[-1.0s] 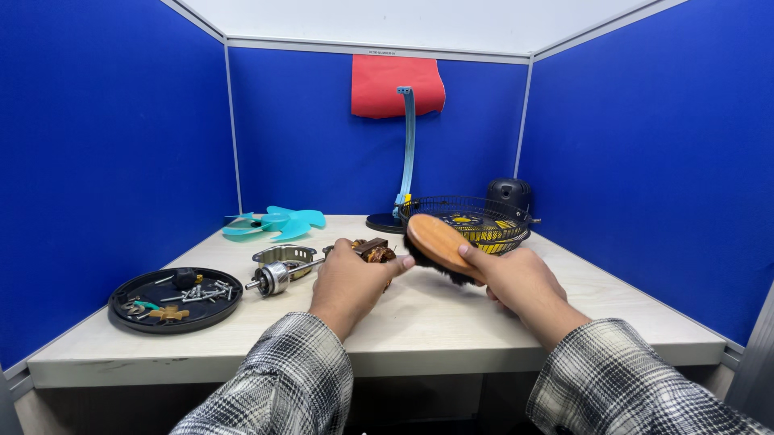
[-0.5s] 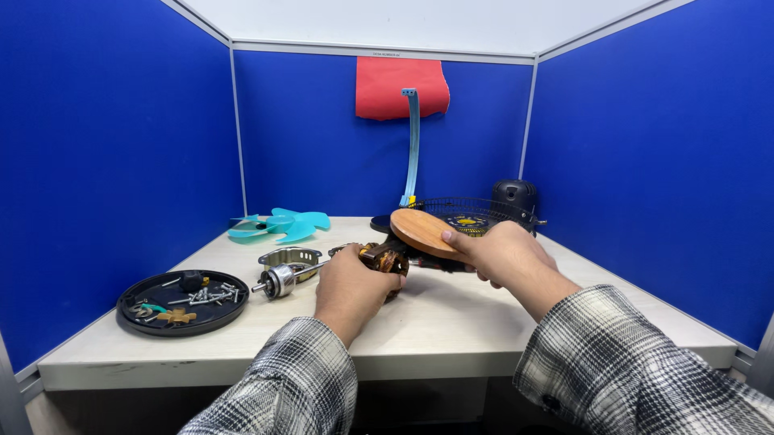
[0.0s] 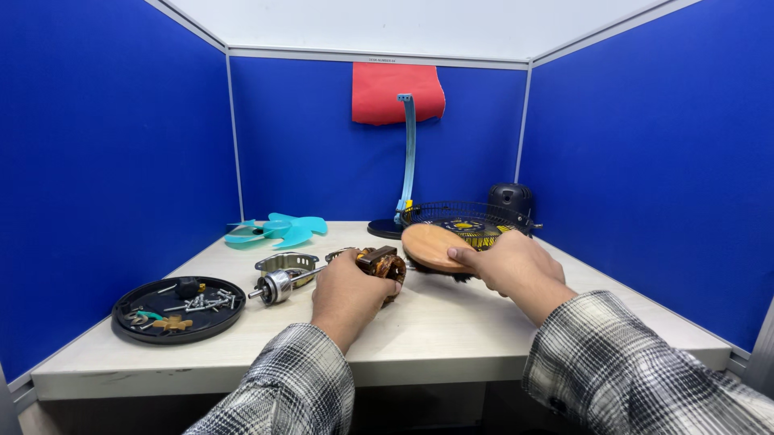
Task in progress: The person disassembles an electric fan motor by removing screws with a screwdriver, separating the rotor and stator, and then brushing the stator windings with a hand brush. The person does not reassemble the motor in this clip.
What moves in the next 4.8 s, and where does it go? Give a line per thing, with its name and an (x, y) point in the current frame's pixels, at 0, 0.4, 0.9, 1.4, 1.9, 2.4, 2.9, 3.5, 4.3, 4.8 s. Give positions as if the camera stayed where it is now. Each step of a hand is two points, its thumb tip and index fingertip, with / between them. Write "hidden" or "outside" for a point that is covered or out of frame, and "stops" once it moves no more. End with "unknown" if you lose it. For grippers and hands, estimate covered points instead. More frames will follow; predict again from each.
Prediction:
wooden hand brush with black bristles: (441, 250) (427, 242) (435, 242) (430, 229) (415, 221) (416, 241) (423, 237) (414, 248) (463, 258) (455, 270)
motor stator with copper windings: (381, 269) (380, 272) (375, 264) (395, 275) (394, 274) (392, 279) (392, 275) (393, 281) (391, 267) (388, 264)
left hand: (399, 289)/(370, 270) (390, 288)/(361, 268) (382, 267)/(361, 245) (407, 282)/(362, 243) (402, 283)/(374, 265) (403, 282)/(375, 262) (399, 284)/(373, 266) (397, 282)/(372, 263) (408, 286)/(371, 273) (413, 275)/(372, 262)
right hand: (448, 253)/(490, 284) (434, 246)/(477, 281) (447, 249)/(480, 289) (444, 230)/(470, 273) (433, 233)/(479, 271) (438, 252)/(471, 280) (442, 249)/(479, 284) (443, 246)/(480, 279) (476, 265)/(509, 303) (470, 273)/(505, 304)

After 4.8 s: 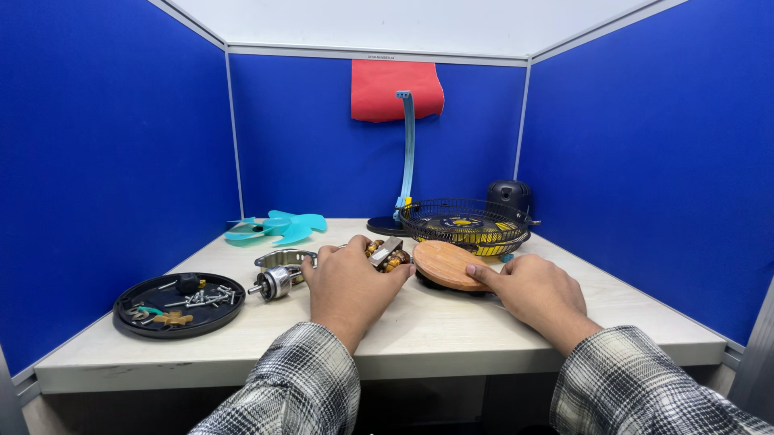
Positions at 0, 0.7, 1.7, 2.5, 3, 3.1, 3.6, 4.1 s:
wooden hand brush with black bristles: (453, 266) (400, 241) (431, 223) (565, 219) (559, 254) stops
motor stator with copper windings: (387, 260) (389, 278) (385, 266) stops
right hand: (468, 269)/(503, 300) (426, 241)/(459, 273) (446, 232)/(477, 273) (587, 262)/(592, 243) (577, 280)/(593, 282) (568, 280)/(586, 281) (551, 284)/(563, 291) (497, 269)/(496, 243)

